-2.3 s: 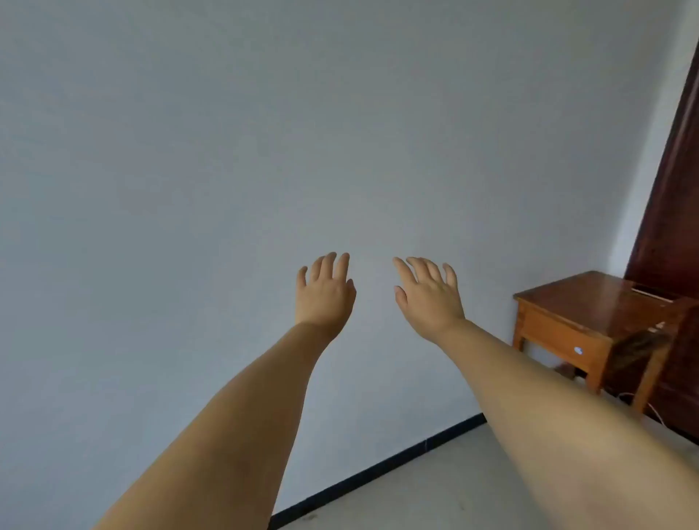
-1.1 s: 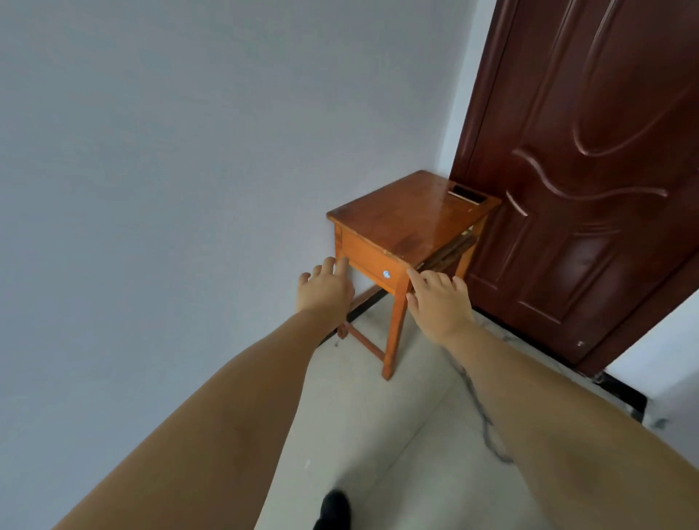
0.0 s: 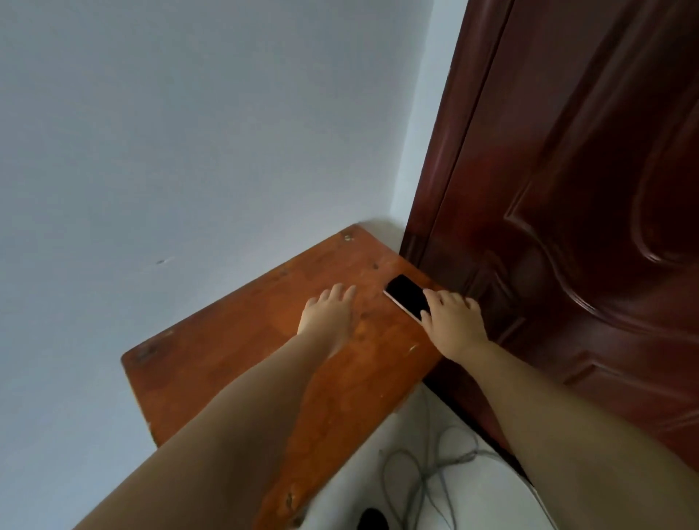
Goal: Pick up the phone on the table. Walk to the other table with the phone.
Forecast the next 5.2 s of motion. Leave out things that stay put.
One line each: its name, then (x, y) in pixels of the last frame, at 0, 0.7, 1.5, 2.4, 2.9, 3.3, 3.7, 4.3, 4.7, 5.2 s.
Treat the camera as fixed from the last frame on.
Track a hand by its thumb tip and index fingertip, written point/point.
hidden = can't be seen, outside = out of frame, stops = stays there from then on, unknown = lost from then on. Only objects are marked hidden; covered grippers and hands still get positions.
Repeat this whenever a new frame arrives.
black smartphone: (410, 297) (409, 296) (315, 261) hidden hidden hidden hidden hidden hidden hidden
left hand: (356, 309)/(354, 283) (366, 308)/(355, 290) (259, 298)/(248, 284) unknown
right hand: (422, 309)/(427, 287) (403, 312)/(428, 291) (316, 285)/(333, 247) unknown

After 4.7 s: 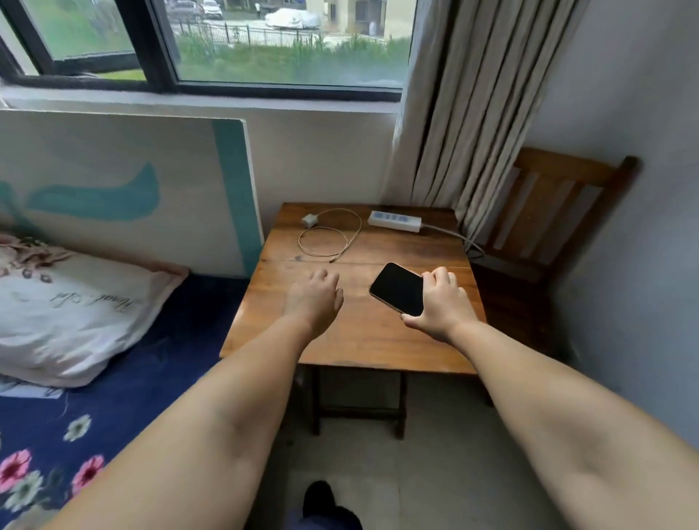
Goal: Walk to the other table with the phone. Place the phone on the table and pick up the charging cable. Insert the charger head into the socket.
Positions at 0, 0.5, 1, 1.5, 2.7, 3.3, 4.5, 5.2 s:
black smartphone: (403, 292) (405, 223) (411, 233) (410, 246) (412, 251) stops
white charger with cable: (329, 233) (329, 233) (329, 233) (329, 233) (330, 239) (344, 220) (375, 225) (377, 215)
left hand: (339, 287)/(333, 278) (357, 231)/(354, 230) (374, 251)/(371, 248) (376, 260)/(374, 251) (330, 256)/(326, 256) (304, 200)/(305, 200) (335, 212)/(341, 210) (360, 215)/(363, 213)
right hand: (400, 315)/(423, 286) (402, 248)/(423, 230) (405, 251)/(425, 246) (406, 265)/(425, 256) (316, 226)/(308, 218) (366, 196)/(374, 200) (385, 214)/(390, 209) (370, 203)/(364, 201)

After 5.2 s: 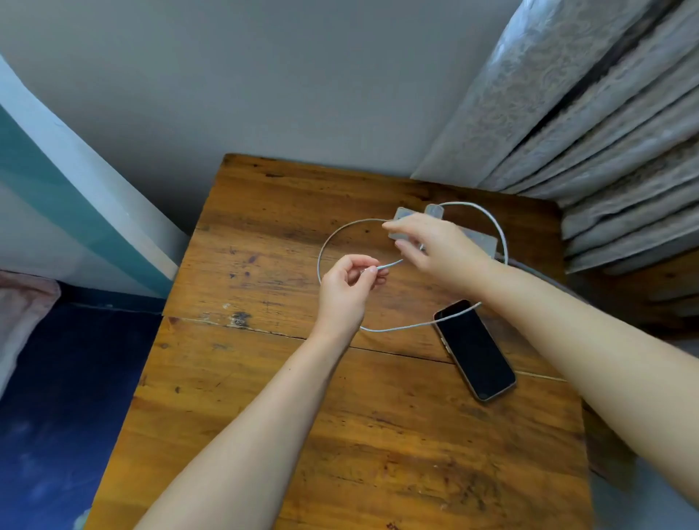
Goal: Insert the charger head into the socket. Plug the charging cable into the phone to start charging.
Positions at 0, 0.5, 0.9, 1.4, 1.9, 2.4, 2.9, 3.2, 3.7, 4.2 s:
black smartphone: (474, 350) (474, 350) (474, 350) (424, 342) (333, 269) (329, 274) (332, 270) (335, 265) (356, 285) (329, 293)
white charger with cable: (410, 268) (460, 281) (455, 268) (460, 267) (437, 291) (434, 297) (433, 295) (433, 295) (429, 301) (425, 301)
left hand: (371, 267)/(378, 264) (454, 363)/(466, 380) (445, 367)/(440, 334) (421, 346)/(424, 335) (334, 270)/(334, 256) (333, 277)/(330, 269) (334, 272)/(335, 256) (339, 268)/(340, 251) (347, 274)/(364, 266) (294, 277)/(319, 262)
right hand: (399, 241)/(384, 224) (486, 338)/(481, 341) (492, 336)/(490, 350) (467, 313)/(464, 333) (377, 327)/(358, 342) (358, 335)/(337, 348) (364, 329)/(348, 350) (364, 325)/(350, 347) (403, 294)/(376, 301) (359, 302)/(343, 297)

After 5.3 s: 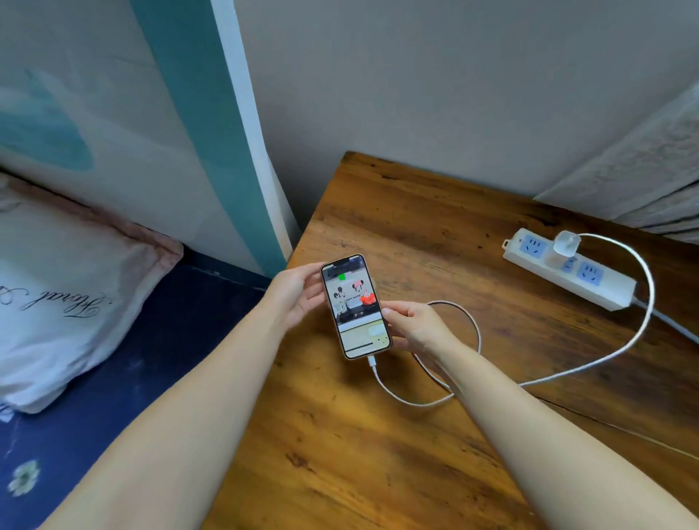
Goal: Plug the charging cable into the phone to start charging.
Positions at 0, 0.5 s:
left hand: (323, 266)/(329, 265) (307, 262)/(321, 270)

